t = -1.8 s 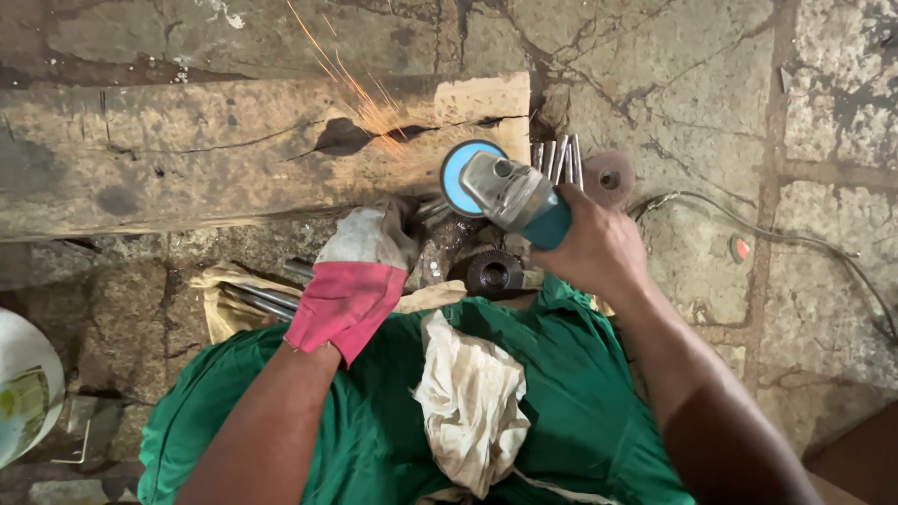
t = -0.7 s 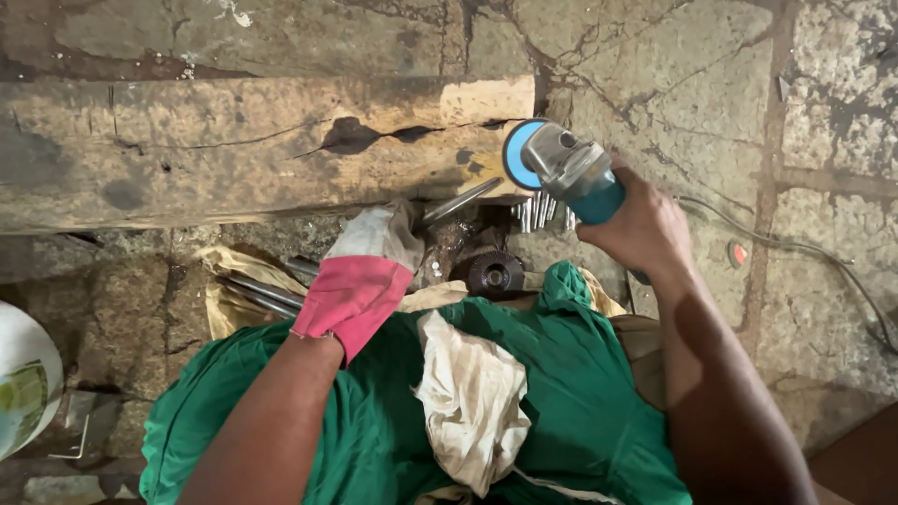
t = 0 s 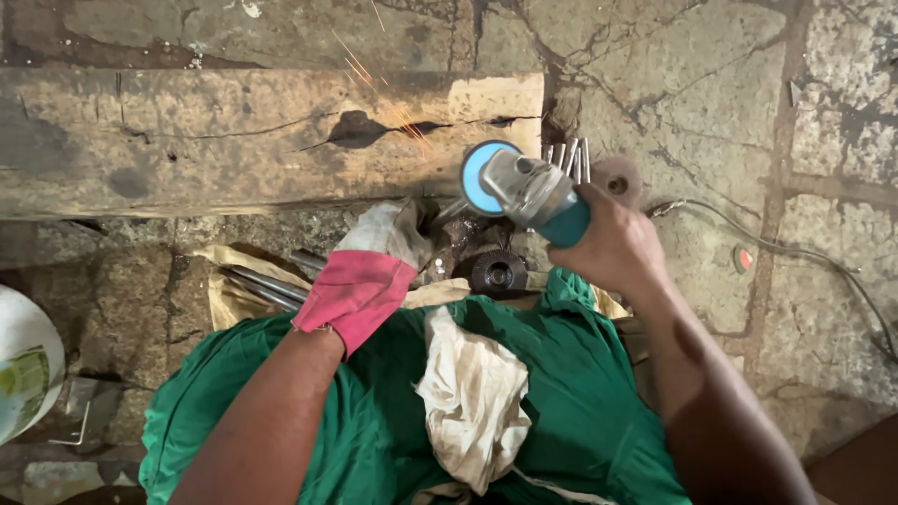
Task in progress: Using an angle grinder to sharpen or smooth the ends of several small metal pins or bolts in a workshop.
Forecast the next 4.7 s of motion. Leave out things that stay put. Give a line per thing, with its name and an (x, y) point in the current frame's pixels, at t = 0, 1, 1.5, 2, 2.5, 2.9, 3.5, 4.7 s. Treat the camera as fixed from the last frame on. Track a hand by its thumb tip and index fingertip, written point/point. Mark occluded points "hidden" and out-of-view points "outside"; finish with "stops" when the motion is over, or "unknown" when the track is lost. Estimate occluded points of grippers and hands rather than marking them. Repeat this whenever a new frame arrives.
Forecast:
teal angle grinder with blue disc: (542, 201) (549, 185) (583, 170) (556, 183) (535, 197) (517, 209) (579, 174) (537, 196)
left hand: (430, 235)/(421, 222) (432, 238)/(428, 217) (413, 222)/(418, 214) (423, 232)/(417, 222) (412, 233)/(417, 238) (419, 235)/(416, 227) stops
right hand: (557, 257)/(579, 194) (559, 243)/(592, 178) (587, 228)/(618, 166) (567, 240)/(595, 178) (548, 249)/(569, 188) (527, 263)/(554, 193) (582, 229)/(613, 165) (546, 252)/(575, 193)

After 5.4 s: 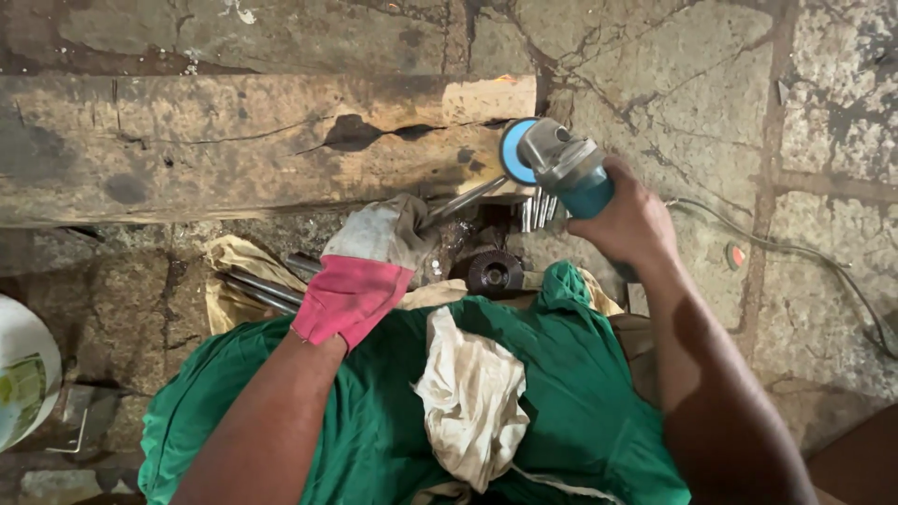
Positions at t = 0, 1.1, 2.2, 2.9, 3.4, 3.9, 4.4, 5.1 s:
teal angle grinder with blue disc: (571, 170) (535, 196) (590, 172) (528, 207) (526, 208) (568, 180) (562, 182) (539, 203)
short steel pin: (455, 205) (448, 209) (459, 204) (439, 218) (437, 214) (449, 209) stops
right hand: (568, 229)/(607, 162) (543, 253)/(569, 193) (590, 232)/(625, 171) (539, 262)/(568, 198) (539, 264)/(563, 201) (570, 240)/(606, 176) (567, 241)/(599, 180) (547, 259)/(576, 194)

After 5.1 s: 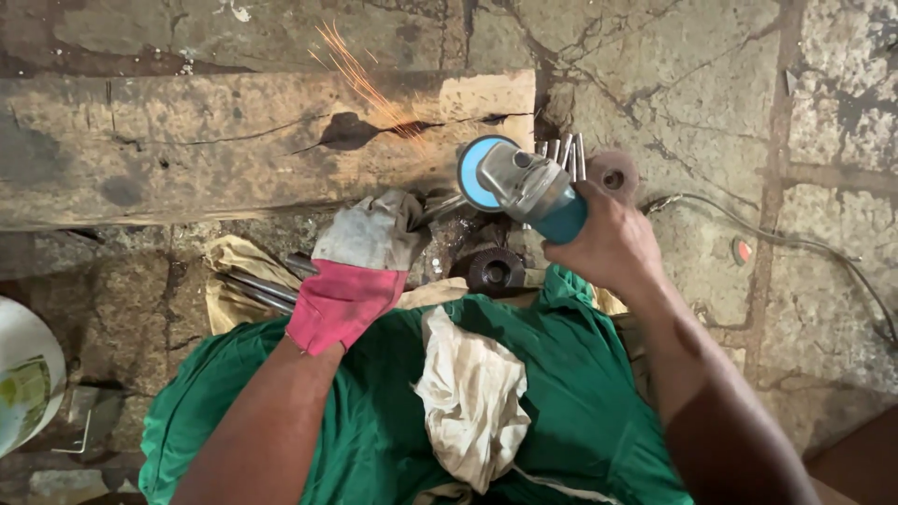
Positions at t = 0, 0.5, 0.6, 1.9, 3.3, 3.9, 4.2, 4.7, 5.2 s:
teal angle grinder with blue disc: (539, 196) (554, 180) (567, 168) (517, 204) (786, 145) (779, 138) (779, 126) (770, 120) (661, 144)
short steel pin: (443, 206) (438, 208) (440, 206) hidden (422, 192) (432, 200) (435, 166) (425, 207) (455, 198)
left hand: (426, 237)/(412, 218) (412, 234)/(409, 223) (409, 235)/(402, 228) (423, 239)/(410, 220) (426, 241)/(401, 245) (433, 176)/(416, 162) (397, 165)/(380, 159) (410, 232)/(413, 235) (425, 225)/(424, 227)
right hand: (548, 253)/(577, 186) (563, 236)/(594, 177) (573, 225)/(605, 163) (527, 262)/(556, 190) (739, 161)/(722, 150) (738, 157)/(718, 145) (744, 147)/(720, 133) (711, 147)/(730, 130) (628, 200)/(681, 148)

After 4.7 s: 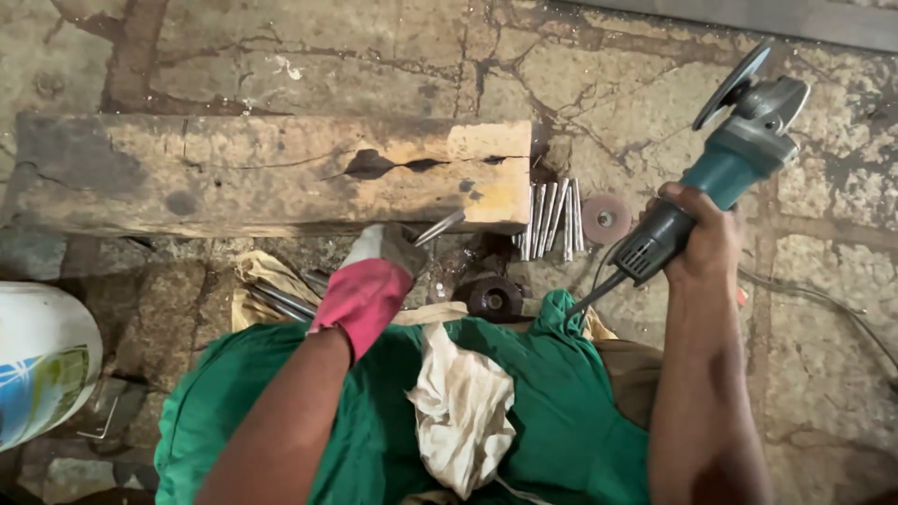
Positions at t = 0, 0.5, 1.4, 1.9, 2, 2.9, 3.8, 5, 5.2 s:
teal angle grinder with blue disc: (720, 171) (635, 190) (577, 215) (572, 214) (572, 214) (565, 216) (554, 218) (539, 227) (551, 217)
short steel pin: (432, 231) (459, 229) (465, 225) stops
left hand: (418, 251)/(421, 256) (432, 251)/(432, 253) (432, 245)/(433, 239) (435, 263)/(437, 234) (435, 269)/(434, 232) (434, 254)/(441, 240) stops
right hand: (673, 191)/(691, 180) (609, 236)/(653, 194) (577, 265)/(607, 217) (574, 268)/(609, 210) (574, 267)/(611, 209) (570, 267)/(599, 215) (559, 270)/(588, 216) (551, 276)/(575, 218) (556, 268)/(589, 213)

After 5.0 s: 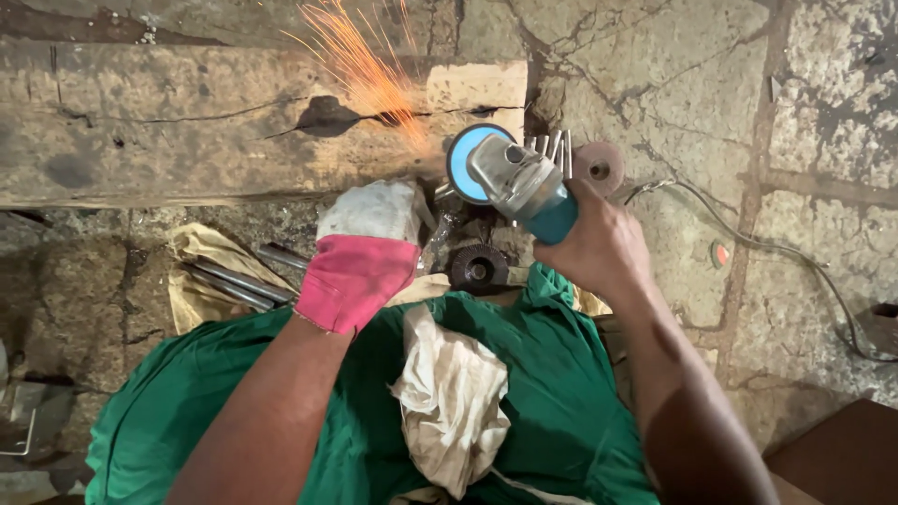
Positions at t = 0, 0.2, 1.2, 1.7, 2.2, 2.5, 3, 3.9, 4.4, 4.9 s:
teal angle grinder with blue disc: (530, 191) (545, 178) (543, 181) (544, 178) (555, 172) (563, 170) (539, 182) (533, 191) (567, 175) (534, 189)
left hand: (406, 228)/(409, 208) (409, 224)/(409, 211) (376, 261)/(378, 245) (395, 241)/(398, 216) (405, 231)/(410, 200) (391, 255)/(403, 251) (397, 246)/(403, 222) (397, 225)/(400, 200) (401, 236)/(402, 199) (396, 226)/(400, 197)
right hand: (544, 249)/(572, 181) (550, 241)/(586, 174) (554, 241)/(587, 168) (555, 242)/(585, 174) (558, 235)/(591, 175) (565, 233)/(604, 167) (553, 244)/(579, 175) (552, 249)/(573, 181) (575, 237)/(608, 168) (553, 247)/(575, 179)

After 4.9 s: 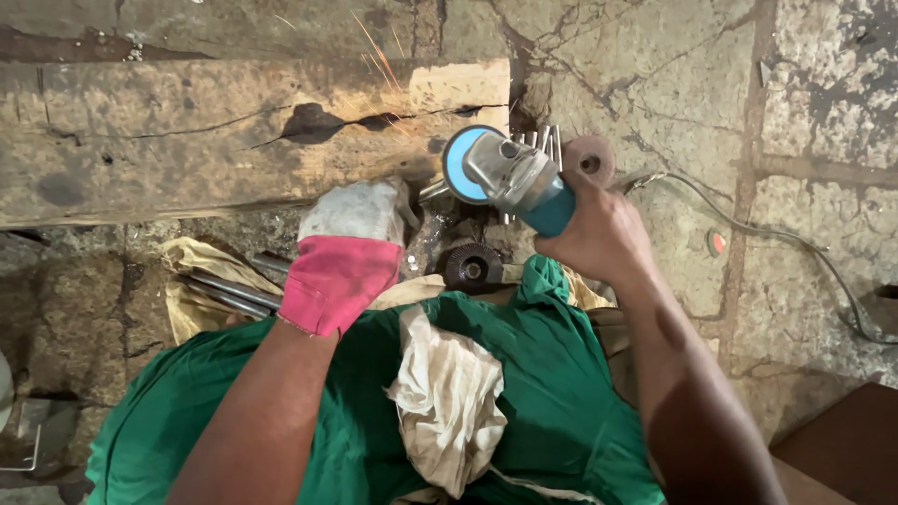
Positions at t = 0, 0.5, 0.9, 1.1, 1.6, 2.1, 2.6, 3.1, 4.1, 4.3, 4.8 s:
teal angle grinder with blue disc: (525, 187) (534, 182) (533, 178) (530, 182) (544, 170) (534, 177) (527, 178) (521, 181) (553, 172) (549, 173) (529, 188)
right hand: (545, 244)/(566, 175) (545, 246)/(573, 173) (543, 243)/(573, 170) (542, 244)/(569, 174) (549, 233)/(584, 164) (542, 239)/(575, 170) (538, 240)/(564, 171) (530, 240)/(560, 173) (559, 233)/(592, 164) (554, 235)/(589, 165) (546, 246)/(568, 175)

